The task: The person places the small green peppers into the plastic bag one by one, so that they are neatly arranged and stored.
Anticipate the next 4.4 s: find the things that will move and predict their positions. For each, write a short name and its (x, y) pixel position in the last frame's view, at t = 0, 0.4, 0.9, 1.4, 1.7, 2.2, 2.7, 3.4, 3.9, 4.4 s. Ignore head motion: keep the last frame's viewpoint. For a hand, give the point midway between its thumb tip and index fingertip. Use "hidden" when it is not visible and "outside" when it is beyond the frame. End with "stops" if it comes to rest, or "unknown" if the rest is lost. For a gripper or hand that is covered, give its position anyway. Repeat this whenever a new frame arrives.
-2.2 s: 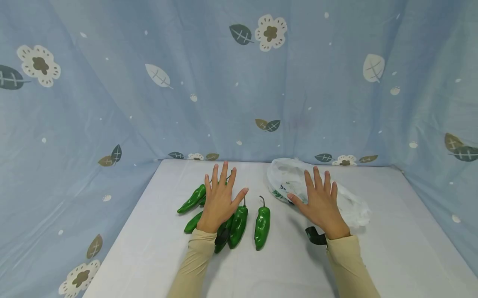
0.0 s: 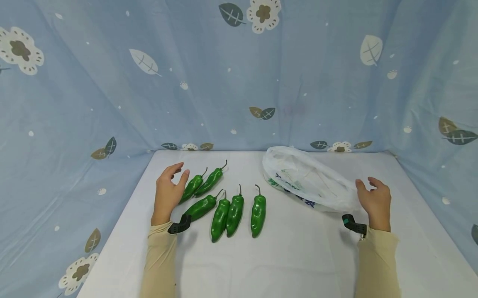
left hand: (182, 168) (178, 171) (175, 179) (178, 186) (179, 189) (182, 192) (183, 193) (183, 190) (184, 189) (190, 187)
right hand: (369, 179) (366, 187) (360, 188) (355, 187) (352, 186) (351, 181) stops

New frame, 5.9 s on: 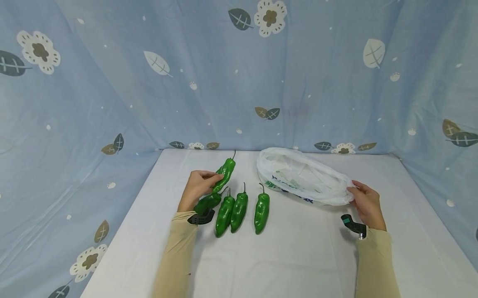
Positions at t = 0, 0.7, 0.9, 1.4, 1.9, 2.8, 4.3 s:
small green pepper: (224, 175) (240, 170) (245, 170) (260, 170) (272, 170) (293, 174) (320, 182)
left hand: (218, 177) (235, 172) (240, 173) (255, 173) (268, 174) (289, 177) (317, 186)

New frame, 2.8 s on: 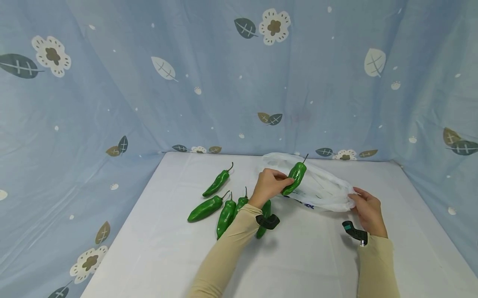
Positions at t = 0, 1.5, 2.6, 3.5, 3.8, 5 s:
small green pepper: (295, 178) (321, 186) (328, 193) (327, 197) (326, 197) (323, 197)
left hand: (291, 181) (318, 191) (325, 198) (323, 201) (324, 203) (315, 185)

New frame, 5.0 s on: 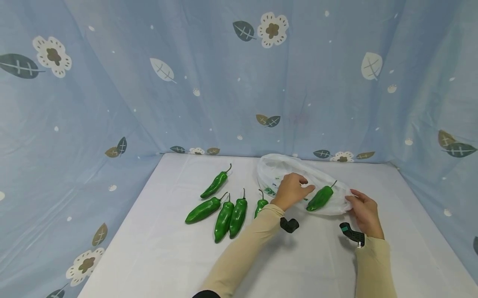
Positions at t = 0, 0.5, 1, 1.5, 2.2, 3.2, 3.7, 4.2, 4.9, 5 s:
left hand: (312, 186) (296, 179) (274, 171) (248, 167) (213, 169) (193, 180) (189, 189) (190, 200) (193, 209) (194, 211)

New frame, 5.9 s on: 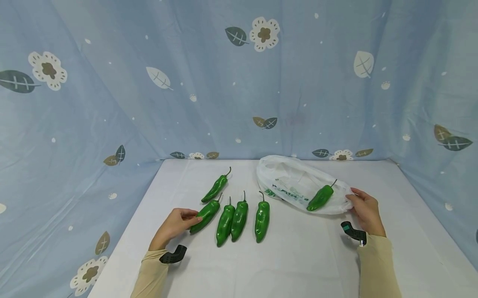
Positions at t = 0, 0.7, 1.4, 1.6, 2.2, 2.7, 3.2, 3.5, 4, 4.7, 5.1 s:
small green pepper: (205, 216) (205, 214) (206, 210) (207, 207) (210, 200) (215, 193) (223, 189) (228, 186) (236, 183) (249, 179) (255, 177)
left hand: (197, 219) (197, 217) (198, 212) (199, 210) (202, 202) (207, 196) (216, 190) (220, 189) (229, 185) (243, 181) (249, 180)

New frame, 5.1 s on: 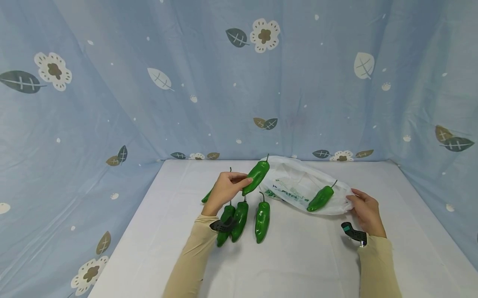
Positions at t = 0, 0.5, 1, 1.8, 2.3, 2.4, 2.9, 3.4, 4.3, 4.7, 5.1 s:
small green pepper: (255, 177) (262, 174) (270, 173) (280, 171) (286, 171) (287, 171) (291, 173) (297, 176) (305, 181) stops
left hand: (250, 179) (255, 177) (264, 175) (274, 174) (280, 173) (281, 174) (286, 175) (292, 178) (300, 184) (302, 185) (303, 187)

